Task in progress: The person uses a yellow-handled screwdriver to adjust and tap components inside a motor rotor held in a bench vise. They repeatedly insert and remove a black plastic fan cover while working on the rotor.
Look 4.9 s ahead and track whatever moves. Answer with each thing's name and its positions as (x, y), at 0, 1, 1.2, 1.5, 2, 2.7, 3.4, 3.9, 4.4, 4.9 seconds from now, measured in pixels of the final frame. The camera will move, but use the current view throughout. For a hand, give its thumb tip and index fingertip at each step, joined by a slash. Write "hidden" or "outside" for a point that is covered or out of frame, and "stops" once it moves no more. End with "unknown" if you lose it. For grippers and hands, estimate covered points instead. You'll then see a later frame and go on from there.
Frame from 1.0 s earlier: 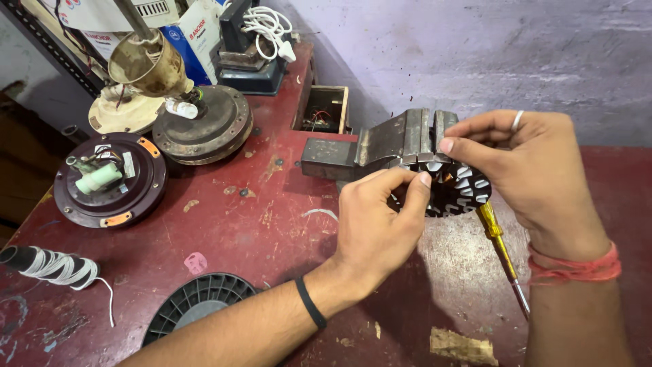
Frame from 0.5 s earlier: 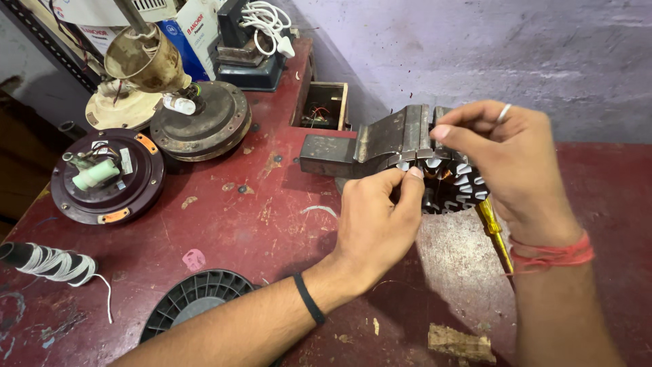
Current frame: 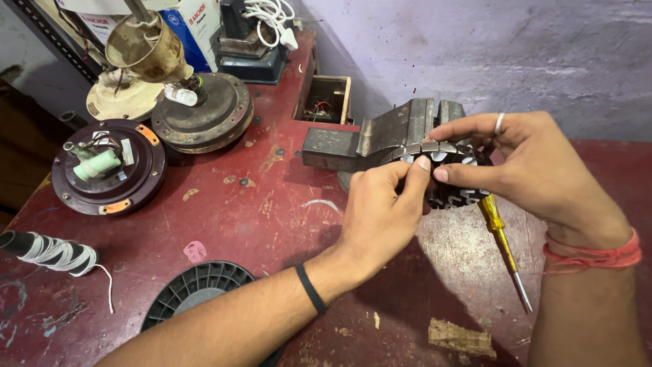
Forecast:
left hand: (425, 158)/(423, 193) (483, 290)/(457, 308) (486, 299)/(460, 315) (487, 315)/(457, 328) (491, 323)/(453, 325) (460, 265)/(433, 267) (463, 305)/(446, 299) (484, 240)/(433, 263) (484, 249)/(441, 279) (487, 286)/(433, 296)
right hand: (441, 173)/(434, 142) (433, 187)/(435, 165) (433, 183)/(436, 162) (432, 167)/(429, 157) (437, 178)/(425, 150) (436, 171)/(421, 152) (444, 188)/(442, 148) (447, 184)/(440, 130) stops

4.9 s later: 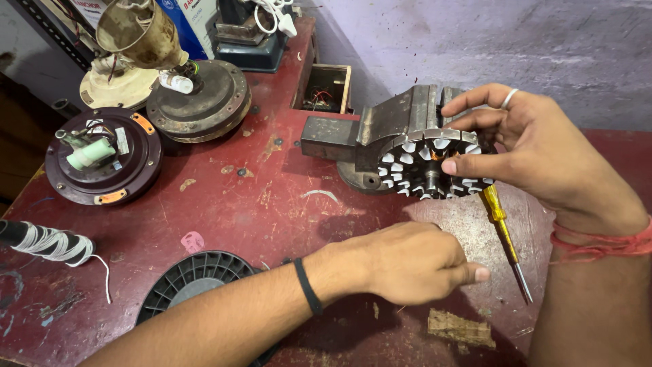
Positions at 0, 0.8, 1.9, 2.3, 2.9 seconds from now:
thin copper winding wire: hidden hidden (459, 155) (444, 172) (445, 173)
left hand: (488, 275)/(431, 286) outside (429, 154)/(424, 163) (424, 146)/(419, 166) (423, 144)/(422, 170)
right hand: (450, 169)/(443, 120) (461, 204)/(465, 206) (459, 121)/(459, 116) (450, 110)/(452, 104) (456, 134)/(446, 120)

